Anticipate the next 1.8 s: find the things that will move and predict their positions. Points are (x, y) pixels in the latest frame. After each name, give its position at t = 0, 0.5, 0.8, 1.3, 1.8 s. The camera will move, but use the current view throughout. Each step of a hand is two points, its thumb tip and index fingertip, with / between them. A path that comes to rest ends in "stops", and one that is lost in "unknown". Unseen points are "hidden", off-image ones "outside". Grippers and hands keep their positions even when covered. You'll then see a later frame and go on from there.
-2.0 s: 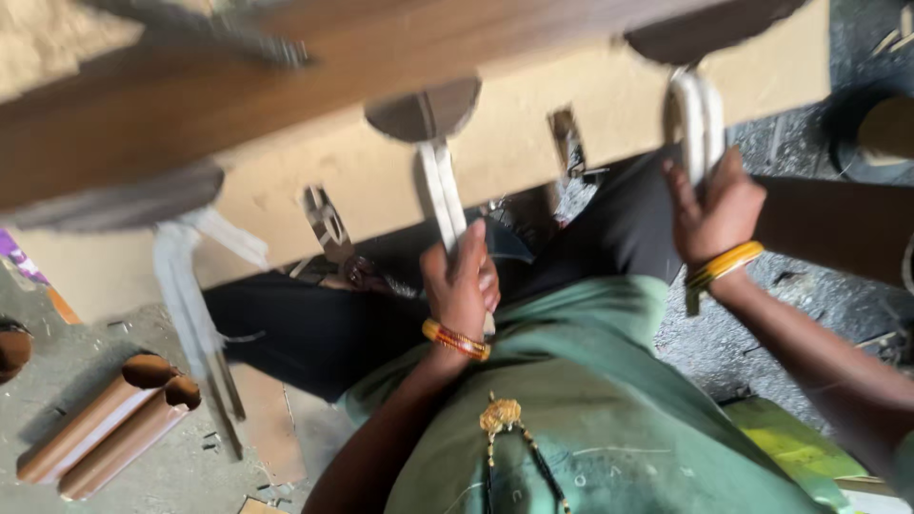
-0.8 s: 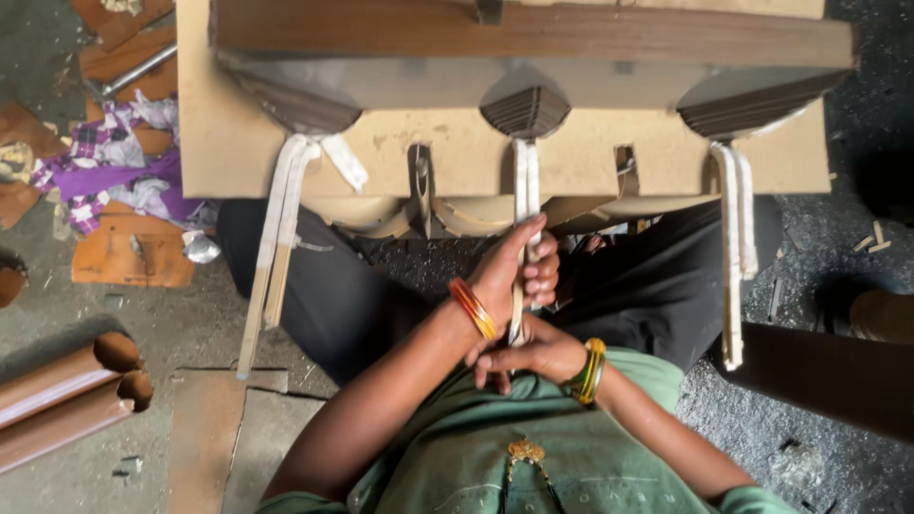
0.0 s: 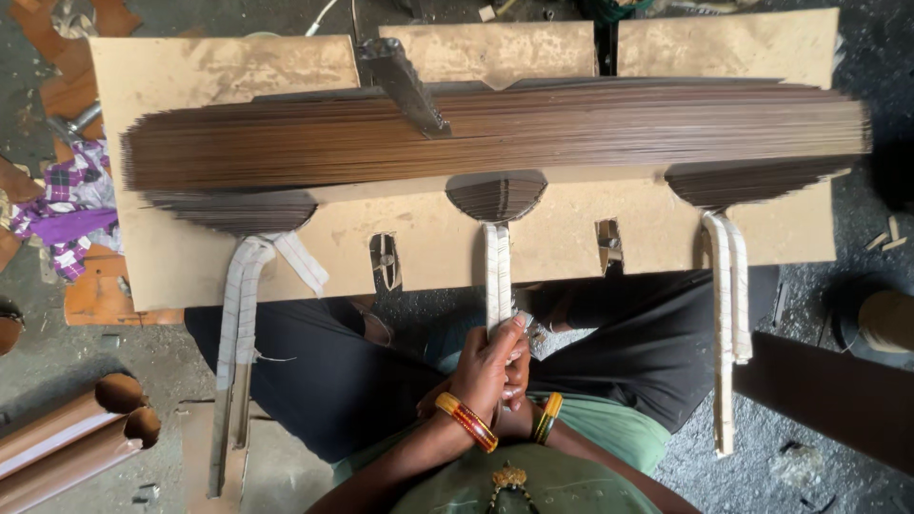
left hand: (517, 317)/(506, 354) (529, 326)/(519, 363) (516, 340)/(533, 359) (482, 356)/(497, 353) (481, 372)/(489, 377)
right hand: (467, 423)/(458, 392) (475, 396)/(469, 369) (474, 381)/(470, 355) (452, 390)/(446, 367) (437, 384)/(432, 365)

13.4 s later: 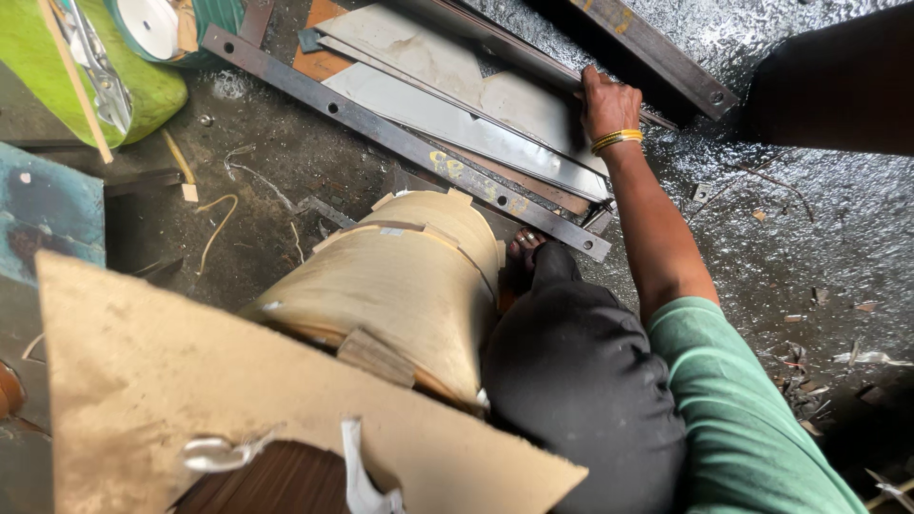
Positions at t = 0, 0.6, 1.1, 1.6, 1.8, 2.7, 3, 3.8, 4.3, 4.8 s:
stack of grey notched metal sheets: (536, 64) (512, 63) (729, 236) (869, 139) outside outside outside outside outside outside
left hand: (419, 479)/(404, 419) outside/(347, 453) outside unknown
right hand: (560, 71)/(573, 47) (562, 136)/(580, 122) (792, 260)/(800, 230) unknown

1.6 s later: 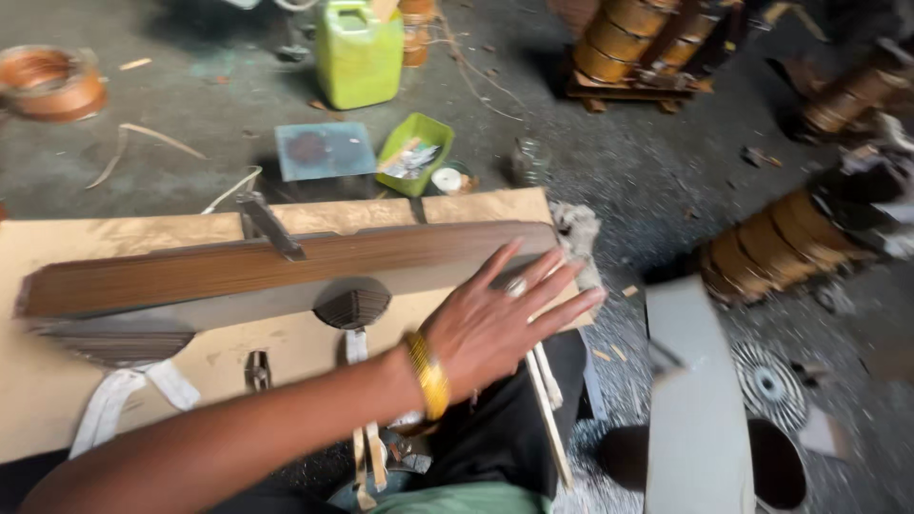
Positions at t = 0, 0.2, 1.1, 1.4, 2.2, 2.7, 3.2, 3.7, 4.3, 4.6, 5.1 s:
stack of grey notched metal sheets: (659, 381) (701, 332) (369, 413) (351, 408) (344, 403) (346, 399) (348, 403) (352, 396) (352, 394) (353, 392) (365, 382)
left hand: (500, 334)/(577, 297) (568, 239)/(714, 283) (305, 455)/(294, 363) (313, 465)/(299, 358) (334, 433)/(303, 366) (331, 433)/(304, 357) (329, 441)/(306, 362) (330, 429)/(306, 358) (331, 421)/(305, 364) (331, 425)/(309, 341) (337, 418)/(304, 339)

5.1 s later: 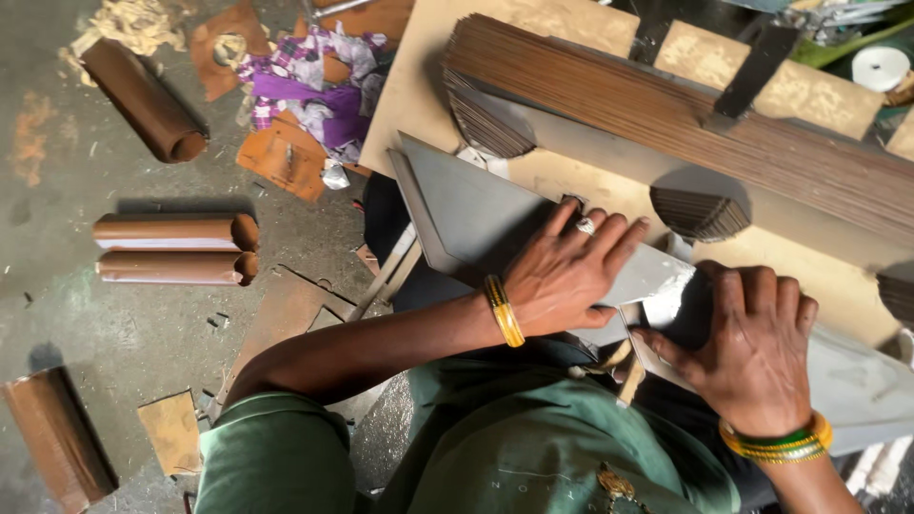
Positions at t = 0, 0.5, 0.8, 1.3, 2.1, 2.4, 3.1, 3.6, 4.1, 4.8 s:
stack of grey notched metal sheets: (650, 293) (648, 318) (624, 307) stops
single grey notched metal sheet: hidden (662, 288) (667, 290) (630, 153) (635, 147) (629, 154) (634, 149) (702, 174) (736, 189) (749, 191)
black-handled knife: (751, 74) (751, 74) (751, 74) (751, 74) (751, 74) (751, 74) (751, 74) (751, 74) (751, 74) (759, 54)
left hand: (610, 314)/(637, 219) (629, 306)/(669, 286) (598, 272)/(644, 256) (437, 53)/(432, 36) (445, 37)/(435, 31) (434, 43)/(427, 39) (427, 29)/(404, 27) (435, 78)/(432, 61) (493, 85)/(492, 70) (726, 168)/(731, 169)
right hand: (642, 336)/(713, 274) (733, 353)/(754, 335) (748, 371)/(748, 347) (764, 254)/(782, 254) (758, 253)/(779, 252) (761, 256)/(773, 255) (790, 265)/(798, 264) (818, 227)/(857, 235) (821, 221)/(861, 216) (713, 108)/(785, 56)

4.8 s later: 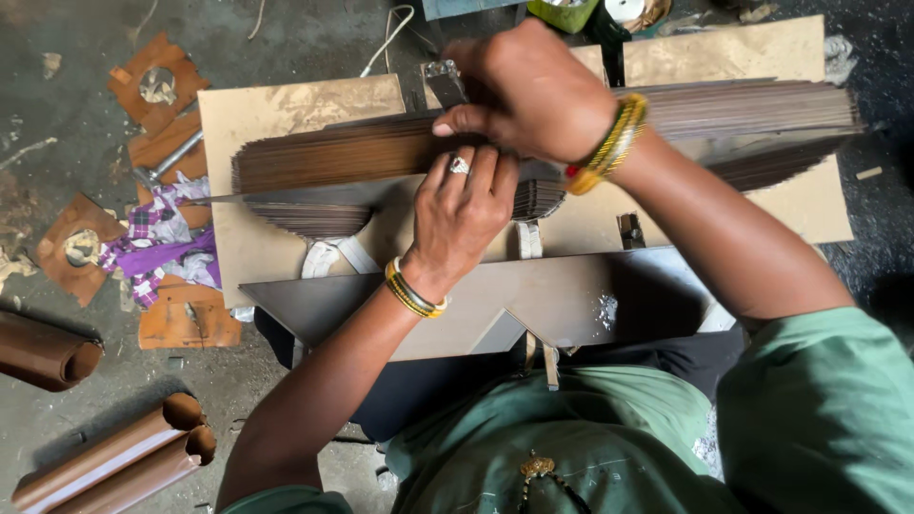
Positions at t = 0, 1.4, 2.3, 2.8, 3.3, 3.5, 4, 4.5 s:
single grey notched metal sheet: (521, 174) (533, 172) (505, 175) (503, 179) (504, 181) (506, 184) (515, 198) (514, 181)
black-handled knife: (447, 86) (656, 209) (637, 100) stops
left hand: (496, 165)/(498, 165) (511, 171)/(500, 172) (328, 190)/(313, 177) (286, 207)/(292, 207) (314, 200)/(321, 212) (322, 210)/(327, 217) (336, 202)/(338, 215) (344, 210)/(339, 207)
right hand: (445, 135)/(471, 76) (649, 218)/(648, 217) (651, 126)/(670, 96) (709, 162)/(700, 160) (739, 180)/(721, 176) (742, 181)/(725, 179) (756, 194)/(741, 190) (722, 177)/(722, 176)

